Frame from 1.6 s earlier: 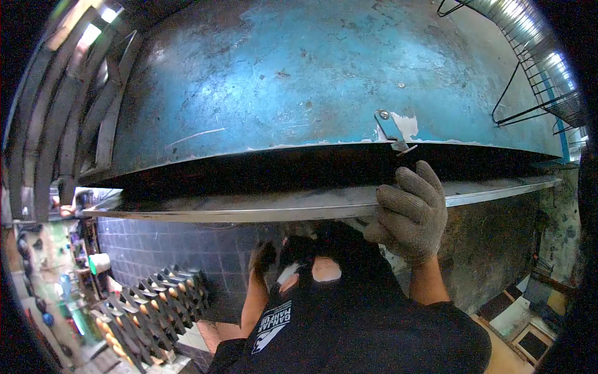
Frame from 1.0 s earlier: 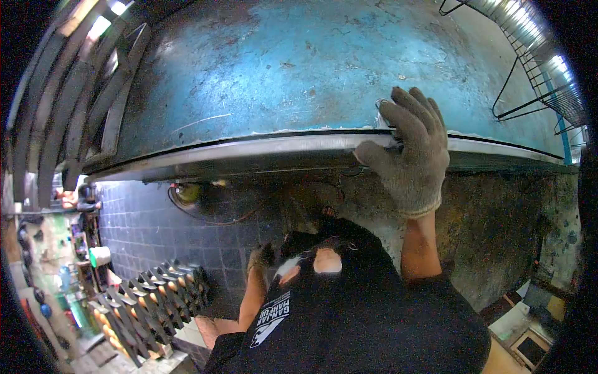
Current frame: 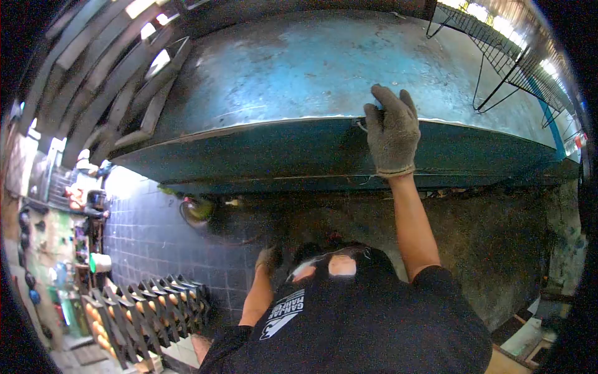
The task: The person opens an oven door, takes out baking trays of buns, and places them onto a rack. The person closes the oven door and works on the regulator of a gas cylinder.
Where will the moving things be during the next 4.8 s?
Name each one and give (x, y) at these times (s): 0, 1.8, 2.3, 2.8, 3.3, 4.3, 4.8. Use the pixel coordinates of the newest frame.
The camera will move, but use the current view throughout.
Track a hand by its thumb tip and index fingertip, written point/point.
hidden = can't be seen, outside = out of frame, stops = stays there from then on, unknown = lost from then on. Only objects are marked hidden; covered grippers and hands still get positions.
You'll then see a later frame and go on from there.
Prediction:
left hand: (280, 255)/(281, 251) outside/(259, 371) outside outside outside outside outside
right hand: (369, 108)/(375, 90) outside/(338, 372) outside outside outside outside outside

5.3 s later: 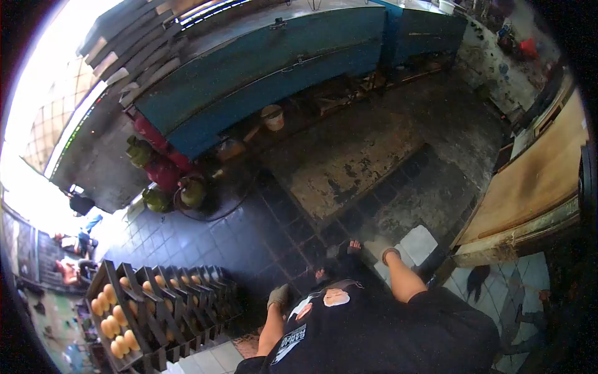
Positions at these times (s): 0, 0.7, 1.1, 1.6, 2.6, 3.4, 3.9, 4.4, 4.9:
left hand: (289, 291)/(289, 290) (283, 307)/(284, 302) (285, 297)/(287, 295) (284, 299)/(284, 301) (287, 301)/(276, 300) (286, 298)/(278, 297) (291, 297)/(283, 297) (297, 286)/(289, 286) (302, 272)/(296, 274)
right hand: (366, 244)/(371, 242) (356, 248)/(363, 245) (352, 259)/(357, 254) (362, 259)/(370, 248) (363, 257)/(369, 249) (362, 261)/(368, 253) (362, 262)/(368, 253) (376, 270)/(383, 265) (368, 246)/(374, 242)

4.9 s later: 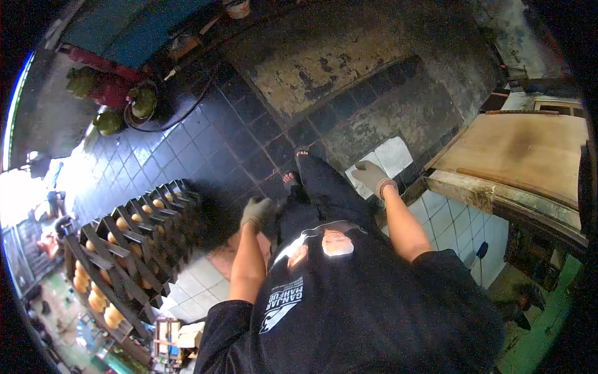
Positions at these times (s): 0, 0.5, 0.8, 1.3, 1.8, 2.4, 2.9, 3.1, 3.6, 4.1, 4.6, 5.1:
left hand: (271, 199)/(265, 198) (265, 182)/(257, 179) (269, 209)/(263, 207) (261, 182)/(255, 181) (265, 209)/(260, 209) (267, 175)/(259, 176) (269, 150)/(262, 152) (263, 138)/(257, 142) outside/(277, 5) outside/(195, 7) outside outside
right hand: (353, 173)/(358, 166) (349, 181)/(354, 173) (356, 190)/(360, 184) (350, 163)/(354, 156) (359, 179)/(363, 173) (354, 165)/(358, 163) (359, 136)/(358, 136) (374, 101)/(375, 106) outside unknown

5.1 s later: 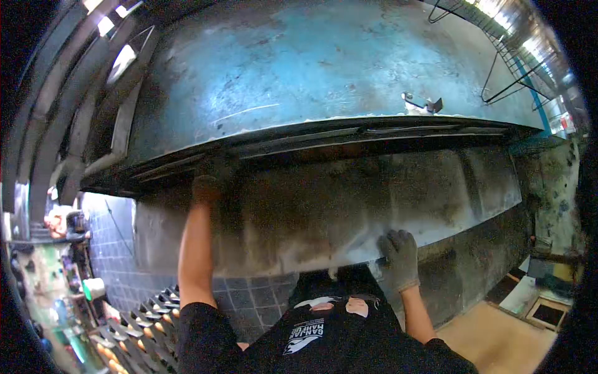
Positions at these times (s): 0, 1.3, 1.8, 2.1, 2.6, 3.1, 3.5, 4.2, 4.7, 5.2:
blue metal oven door: (327, 213) (348, 251) stops
metal baking tray of buns: hidden (172, 228) (171, 229) (171, 229) (171, 229) (171, 229) (169, 238) (153, 258) (190, 316) (179, 326)
metal baking tray of buns: hidden (299, 201) (298, 200) (298, 200) (298, 200) (298, 200) (298, 205) (279, 271) (214, 272) (303, 255)
metal baking tray of buns: hidden hidden (401, 113) (406, 125) (425, 177) (433, 187) stops
metal baking tray of buns: hidden hidden (489, 124) (487, 132) (499, 167) stops
left hand: (229, 161)/(226, 140) (267, 306)/(259, 285) (393, 280)/(381, 267) (394, 275)/(384, 266) (389, 285)/(380, 271) (299, 352)/(277, 346) (212, 298)/(220, 283) (187, 318)/(178, 307) (177, 318)/(169, 297) (167, 327)/(152, 314)
right hand: (381, 260)/(382, 240) (460, 157)/(467, 140) (460, 131)/(457, 119) (467, 160)/(469, 146) (483, 234)/(486, 223) (438, 285)/(431, 281) (345, 286)/(326, 281) (308, 354)/(296, 341) (281, 332)/(276, 326) (315, 306)/(317, 290)

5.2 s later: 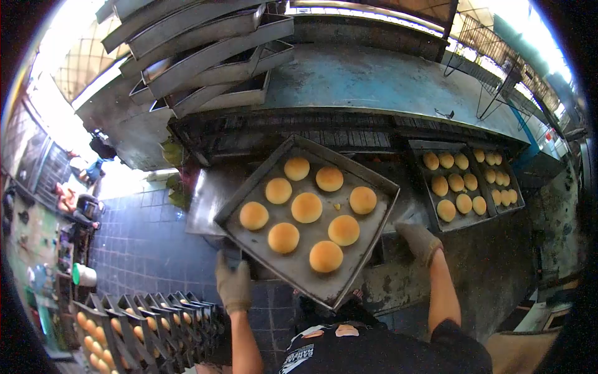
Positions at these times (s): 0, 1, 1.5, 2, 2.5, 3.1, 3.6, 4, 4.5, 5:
metal baking tray of buns: (454, 184) (453, 201) (331, 203) (310, 202) (291, 199) stops
metal baking tray of buns: (498, 179) (498, 179) (498, 179) (498, 179) (498, 179) (499, 183) (480, 235) (433, 245) (307, 228) (312, 207)
left hand: (243, 263)/(222, 252) (309, 292)/(275, 274) (244, 262)/(245, 238) (232, 270)/(235, 264) (246, 298)/(247, 287) (270, 324)/(267, 312) (293, 318)/(283, 293) (340, 326)/(301, 285) (295, 348)/(259, 322) (341, 305)/(300, 286)
right hand: (399, 234)/(397, 227) (465, 261)/(457, 255) (406, 269)/(401, 259) (388, 245)/(390, 234) (497, 218)/(489, 216) (493, 217)/(488, 216) (472, 296)/(467, 294) (465, 317)/(456, 310) (401, 187)/(392, 189) (406, 159)/(392, 166)

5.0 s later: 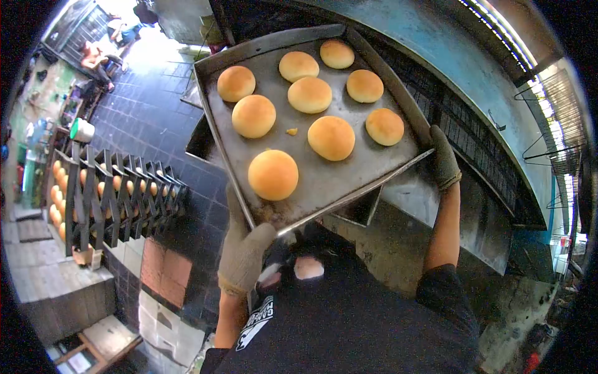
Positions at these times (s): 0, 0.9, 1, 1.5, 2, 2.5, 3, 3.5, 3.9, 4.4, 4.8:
blue metal oven door: (411, 201) (411, 201) (411, 201) (411, 201) (411, 201) (411, 201) (411, 201) (411, 201) (411, 201) (411, 201) (372, 163)
metal baking tray of buns: hidden (221, 150) (219, 148) (189, 170) (120, 190) (54, 231) (45, 252) hidden hidden hidden hidden
metal baking tray of buns: hidden hidden hidden hidden (132, 154) (46, 211) (41, 238) (43, 239) hidden hidden hidden
metal baking tray of buns: (360, 208) (366, 210) (364, 213) (340, 228) (151, 191) (50, 219) (47, 215) (51, 213) hidden hidden hidden
metal baking tray of buns: (305, 108) (309, 109) (306, 108) (273, 117) (117, 80) (26, 171) (30, 203) (33, 202) (30, 193) stops
left hand: (268, 227)/(241, 182) (216, 155)/(224, 145) (214, 153)/(221, 141) (185, 168)/(192, 156) (103, 213)/(99, 200) (46, 251)/(46, 245) (49, 251)/(46, 247) (47, 249)/(46, 245) (84, 238)/(88, 234) (168, 176)/(179, 185) (282, 139)/(287, 154)
right hand: (435, 127)/(417, 125) (345, 208)/(349, 199) (346, 209)/(354, 200) (343, 233)/(340, 221) (254, 133)/(255, 127) (72, 174)/(72, 161) (62, 234)/(58, 229) (72, 223)/(69, 222) (66, 203)/(72, 199) (165, 240)/(173, 232) (346, 287)/(351, 278)

